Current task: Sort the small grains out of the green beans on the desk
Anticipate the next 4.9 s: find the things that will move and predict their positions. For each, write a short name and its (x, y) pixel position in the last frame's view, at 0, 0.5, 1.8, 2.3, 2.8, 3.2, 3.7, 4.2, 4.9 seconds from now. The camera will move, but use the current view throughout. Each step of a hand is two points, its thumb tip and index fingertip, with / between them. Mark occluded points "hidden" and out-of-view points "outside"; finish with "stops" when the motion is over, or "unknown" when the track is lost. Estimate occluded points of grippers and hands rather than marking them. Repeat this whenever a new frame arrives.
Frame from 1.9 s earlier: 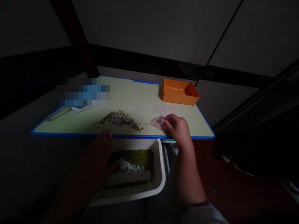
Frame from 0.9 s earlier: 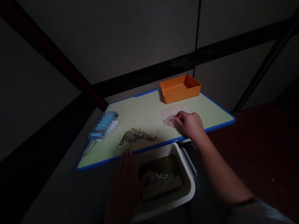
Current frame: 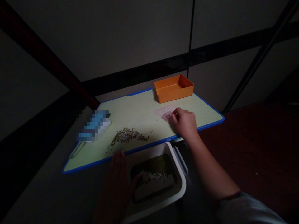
clear pink plastic protractor: (168, 117) (164, 120) (162, 120) (162, 119) (161, 121) (157, 122) (162, 112) (166, 118) (163, 116)
right hand: (173, 114)/(173, 116) (168, 118)/(168, 120) (164, 120)/(166, 124) (163, 120)/(166, 122) (163, 120)/(164, 123) (158, 122)/(160, 123) (166, 112)/(165, 114) (169, 114)/(170, 117) (167, 113)/(168, 115)

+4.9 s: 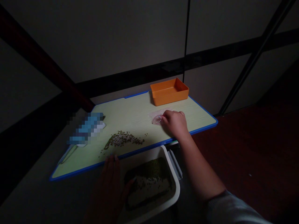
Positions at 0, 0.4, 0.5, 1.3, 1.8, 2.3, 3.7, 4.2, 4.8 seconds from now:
clear pink plastic protractor: (158, 119) (159, 119) (158, 119) (149, 130) (150, 132) (153, 133) (152, 139) (149, 137) (151, 136)
right hand: (162, 117)/(163, 118) (162, 116)/(164, 118) (161, 116)/(162, 118) (151, 124)/(151, 127) (152, 126)/(152, 130) (154, 126)/(154, 130) (153, 134)/(154, 137) (151, 132)/(152, 135) (154, 129)/(154, 133)

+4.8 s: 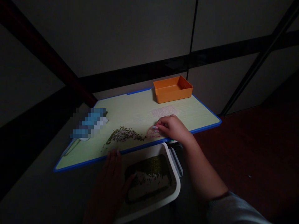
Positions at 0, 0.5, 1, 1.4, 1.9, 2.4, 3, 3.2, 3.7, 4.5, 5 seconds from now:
clear pink plastic protractor: (153, 133) (152, 133) (154, 131) (157, 127) (158, 124) (147, 126) (148, 130) (151, 131) (153, 132) stops
right hand: (156, 126)/(156, 130) (153, 128)/(156, 132) (157, 126)/(159, 130) (160, 123)/(161, 126) (162, 120)/(163, 121) (150, 120)/(150, 122) (150, 123)/(149, 125) (153, 124)/(152, 126) (156, 126)/(155, 129) (156, 128)/(155, 132) (155, 126)/(155, 129)

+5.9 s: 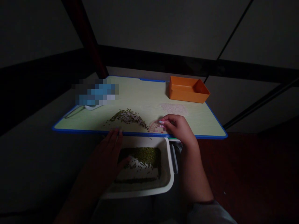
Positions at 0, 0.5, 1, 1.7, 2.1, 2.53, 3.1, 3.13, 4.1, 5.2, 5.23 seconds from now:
clear pink plastic protractor: (156, 126) (156, 125) (158, 125) (157, 126) (159, 123) (159, 120) (159, 123) (160, 123) (158, 120) (156, 123) (156, 124)
right hand: (160, 122)/(159, 125) (160, 120)/(158, 124) (162, 119)/(161, 123) (161, 121)/(161, 125) (164, 119)/(164, 123) (165, 116)/(163, 119) (165, 118)/(163, 121) (164, 118)/(163, 122) (164, 116)/(162, 119) (161, 119)/(160, 122) (161, 119)/(160, 122)

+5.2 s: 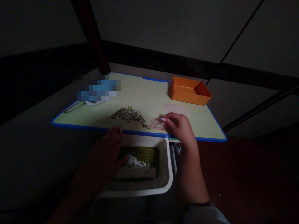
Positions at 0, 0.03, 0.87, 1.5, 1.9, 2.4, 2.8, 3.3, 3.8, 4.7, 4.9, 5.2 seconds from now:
clear pink plastic protractor: (157, 123) (157, 123) (156, 123) (154, 123) (156, 126) (157, 127) (156, 127) (156, 127) (154, 127) (148, 125) (146, 125) (144, 125)
right hand: (163, 119)/(161, 122) (163, 119)/(161, 122) (162, 118)/(159, 121) (159, 118)/(157, 121) (160, 120)/(159, 123) (160, 120)/(159, 124) (161, 121)/(160, 124) (161, 121)/(160, 124) (158, 121)/(157, 124) (151, 122)/(152, 125) (150, 121)/(151, 125) (149, 121)/(147, 123)

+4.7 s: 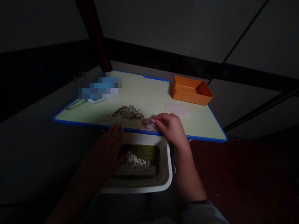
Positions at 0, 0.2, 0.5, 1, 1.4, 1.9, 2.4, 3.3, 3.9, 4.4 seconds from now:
clear pink plastic protractor: (149, 124) (147, 124) (145, 124) (152, 126) (158, 123) (160, 122) (159, 121) (158, 124) (156, 124) (159, 121)
right hand: (152, 120)/(153, 124) (151, 120)/(152, 123) (150, 119)/(148, 122) (157, 121)/(157, 125) (162, 119)/(163, 123) (167, 118)/(166, 122) (165, 117)/(164, 121) (163, 119)/(162, 122) (161, 119)/(160, 124) (164, 118)/(164, 121)

